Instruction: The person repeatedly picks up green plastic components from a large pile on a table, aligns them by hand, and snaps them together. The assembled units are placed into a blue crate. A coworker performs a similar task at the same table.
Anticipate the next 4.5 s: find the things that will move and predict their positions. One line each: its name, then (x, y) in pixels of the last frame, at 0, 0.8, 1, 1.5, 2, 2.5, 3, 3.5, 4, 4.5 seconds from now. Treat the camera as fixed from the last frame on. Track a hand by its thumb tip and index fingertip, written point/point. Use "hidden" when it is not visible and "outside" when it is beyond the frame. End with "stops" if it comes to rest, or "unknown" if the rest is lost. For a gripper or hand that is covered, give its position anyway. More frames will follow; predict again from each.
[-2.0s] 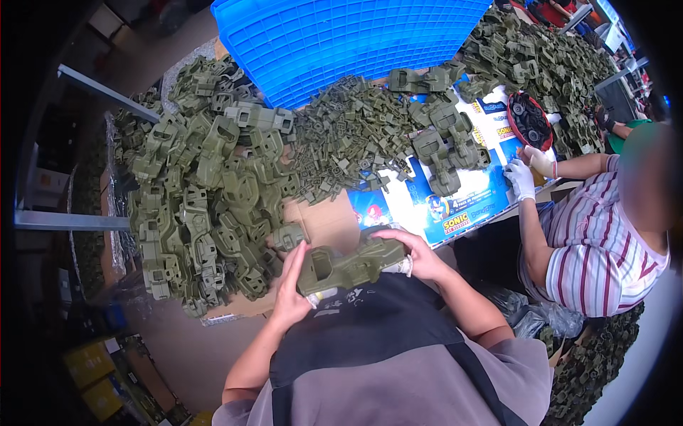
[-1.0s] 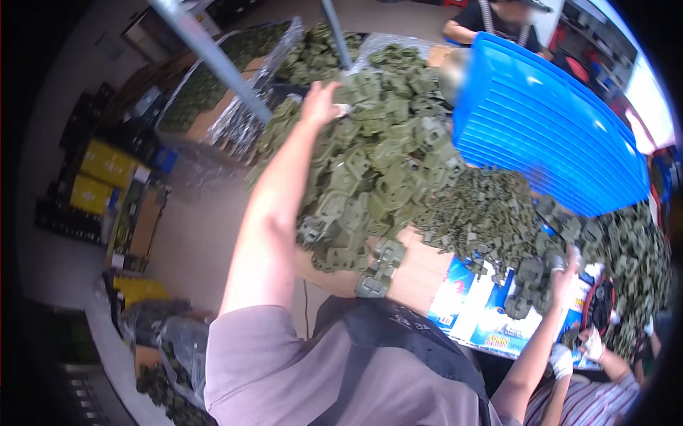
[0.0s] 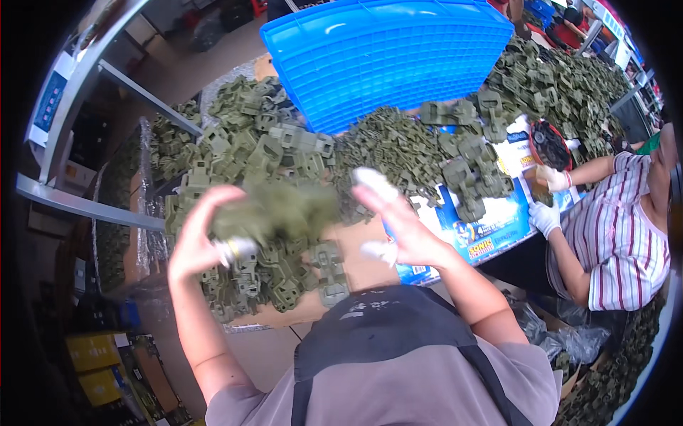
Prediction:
green toy car half shell: (277, 213) (324, 273) (334, 271) (349, 274) (351, 275) (350, 275) (348, 281) (355, 274) (367, 276) (356, 275)
green toy car half shell: (288, 202) (371, 263) (383, 267) stops
left hand: (252, 248)/(242, 192) (298, 259)/(320, 244) (321, 253)/(338, 251) (357, 261)/(355, 244) (358, 265)/(356, 245) (366, 271)/(362, 242) (355, 292)/(360, 262) (346, 255)/(361, 256) (367, 255)/(372, 253) (350, 255)/(357, 251)
right hand: (365, 245)/(359, 187) (398, 262)/(388, 243) (414, 217)/(406, 209) (379, 252)/(374, 239) (378, 247)/(374, 236) (383, 250)/(374, 242) (384, 274)/(375, 259) (411, 273)/(401, 265) (404, 292)/(383, 292) (385, 299)/(368, 287)

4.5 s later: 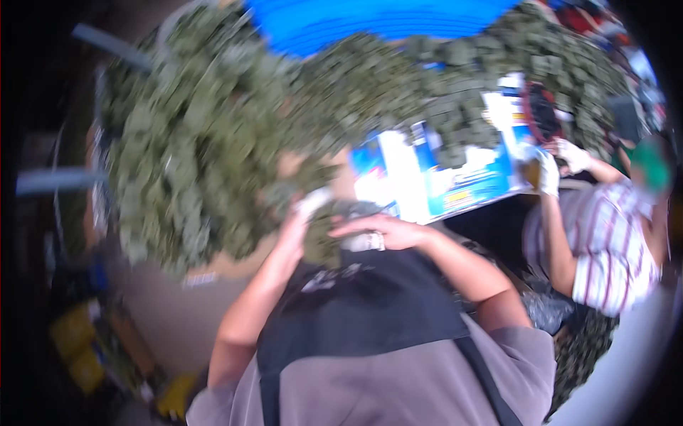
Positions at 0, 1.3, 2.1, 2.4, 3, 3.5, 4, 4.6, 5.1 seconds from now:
green toy car half shell: (320, 218) (348, 224) (352, 234) (354, 231) (324, 234) (334, 210) (372, 194) (487, 109) (478, 125)
green toy car half shell: (361, 210) (359, 222) (358, 230) (358, 227) (324, 230) (342, 209) (374, 183) (491, 107) (482, 124)
left hand: (314, 195)/(322, 190) (348, 236)/(354, 177) (348, 244)/(358, 207) (346, 248)/(357, 200) (317, 251)/(312, 209) (334, 225)/(298, 171) (346, 251)/(312, 166) (147, 169)/(108, 159) (113, 222)/(121, 196)
right hand: (354, 249)/(334, 235) (370, 232)/(359, 194) (370, 240)/(359, 213) (372, 238)/(362, 212) (331, 249)/(309, 204) (352, 205)/(351, 149) (414, 203)/(420, 155) (496, 137)/(510, 129) (440, 167)/(432, 140)

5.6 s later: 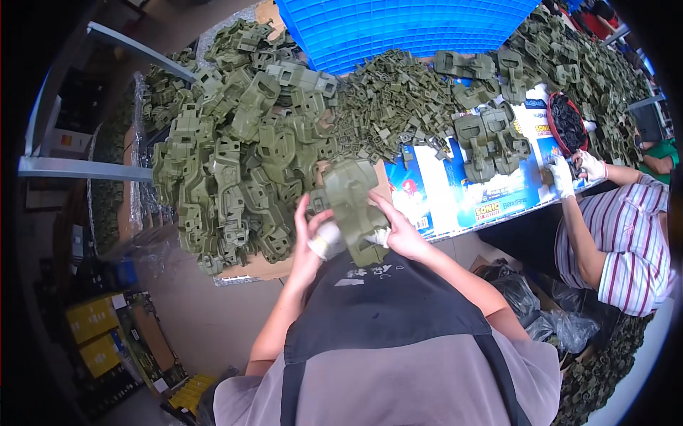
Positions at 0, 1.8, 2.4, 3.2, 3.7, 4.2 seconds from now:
green toy car half shell: (350, 211) (353, 240) (342, 220) (361, 232) (334, 208) (344, 201)
green toy car half shell: (366, 208) (381, 197) (381, 197) (381, 197) (398, 187) (370, 217)
left hand: (337, 232)/(305, 197) (365, 236)/(368, 211) (329, 200)/(349, 202) (357, 207)/(370, 210) (324, 189)/(328, 180) (354, 197)/(336, 177)
right hand: (367, 237)/(367, 190) (394, 224)/(380, 214) (423, 175)/(419, 165) (392, 258)/(371, 255) (405, 223)/(410, 185) (389, 219)/(390, 184)

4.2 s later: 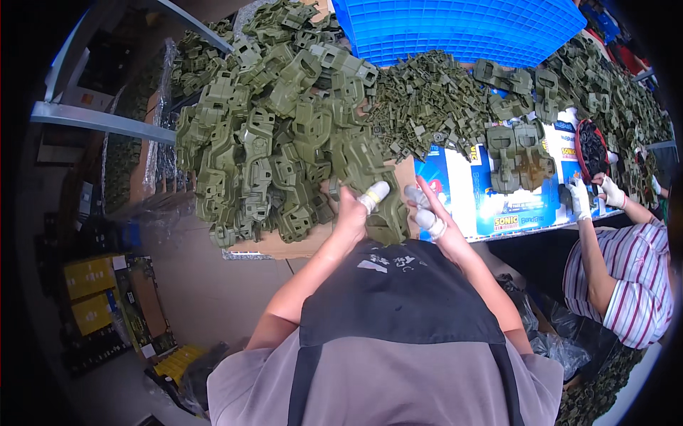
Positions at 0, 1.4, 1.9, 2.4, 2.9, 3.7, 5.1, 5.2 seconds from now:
green toy car half shell: (374, 190) (399, 232) (382, 230) (414, 202) (432, 218) (550, 126) (536, 115) (536, 115)
green toy car half shell: (403, 208) (409, 224) (385, 223) (423, 202) (441, 210) (553, 124) (539, 115) (539, 115)
green toy car half shell: hidden hidden hidden hidden hidden hidden (373, 188) (350, 189)
left hand: (384, 187)/(368, 165) (399, 238)/(417, 184) (377, 246)/(377, 203) (405, 228)/(365, 154) (401, 246)/(400, 174) (252, 146)/(211, 120) (384, 221)/(350, 168) (356, 217)/(332, 163)
right hand: (417, 214)/(420, 180) (428, 241)/(425, 216) (384, 238)/(373, 200) (437, 194)/(443, 147) (458, 232)/(465, 176) (553, 142)/(568, 133) (416, 217)/(420, 170) (431, 213)/(429, 171)

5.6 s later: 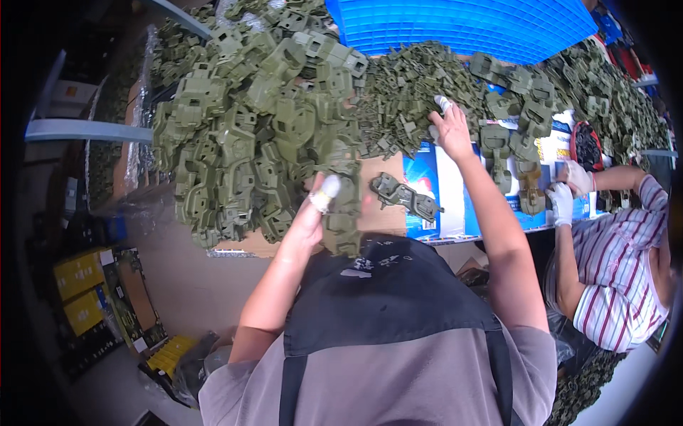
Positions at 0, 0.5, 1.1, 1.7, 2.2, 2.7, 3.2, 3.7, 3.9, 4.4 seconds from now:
green toy car half shell: (341, 200) (357, 219) (363, 226) (333, 209) (351, 209) (370, 215) (375, 231) (372, 229) (351, 206) (355, 188)
green toy car half shell: (406, 198) (406, 198) (406, 198) (406, 198) (406, 198) (406, 198) (406, 198) (406, 198) (400, 197) (379, 216)
left hand: (327, 176)/(351, 175) (367, 209)/(373, 181) (378, 224)/(384, 193) (321, 181)/(339, 181) (343, 187)/(361, 187) (371, 194)/(371, 181) (387, 201)/(397, 204) (377, 205)/(387, 205) (342, 177)/(357, 179) (376, 190)/(349, 159)
right hand: (439, 128)/(434, 115) (404, 202)/(398, 189) (402, 207)/(395, 194) (422, 129)/(420, 109) (432, 198)/(433, 166) (385, 240)/(389, 232) (412, 259)/(388, 251) (395, 265)/(382, 251) (422, 220)/(419, 189) (381, 234)/(389, 189)

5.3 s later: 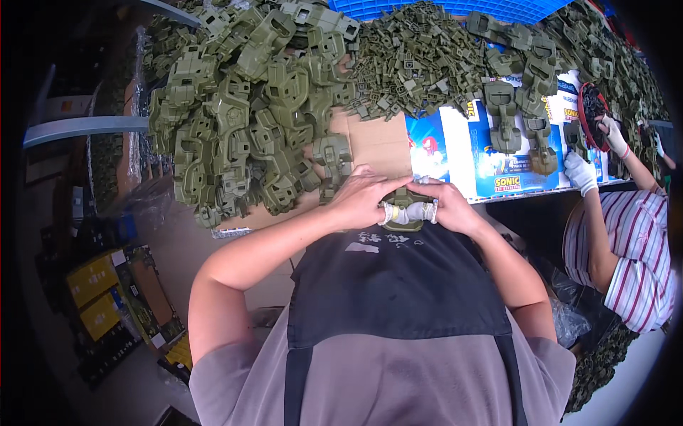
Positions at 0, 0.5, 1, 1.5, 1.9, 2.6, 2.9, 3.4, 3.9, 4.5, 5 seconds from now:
green toy car half shell: (397, 206) (388, 196) (388, 199) (393, 194) (395, 194) (400, 202) (401, 200) (403, 199) (399, 177) (423, 172) (535, 93)
green toy car half shell: (403, 198) (388, 184) (387, 192) (393, 188) (395, 189) (401, 195) (402, 193) (404, 192) (400, 166) (419, 160) (540, 91)
left hand: (380, 209)/(410, 177) (356, 214)/(355, 167) (363, 213)/(369, 173) (373, 202)/(374, 167) (366, 201)/(372, 164) (371, 201)/(378, 170) (368, 196)/(374, 166) (373, 203)/(377, 161) (401, 195)/(397, 130) (388, 204)/(385, 135) (249, 152)/(209, 125)
right hand: (415, 211)/(409, 185) (425, 194)/(424, 157) (391, 200)/(361, 164) (392, 188)/(365, 145) (387, 189)/(357, 155) (380, 195)/(358, 164) (382, 189)/(362, 162) (385, 186)/(361, 155) (416, 189)/(404, 124) (463, 198)/(476, 144) (532, 116)/(551, 111)

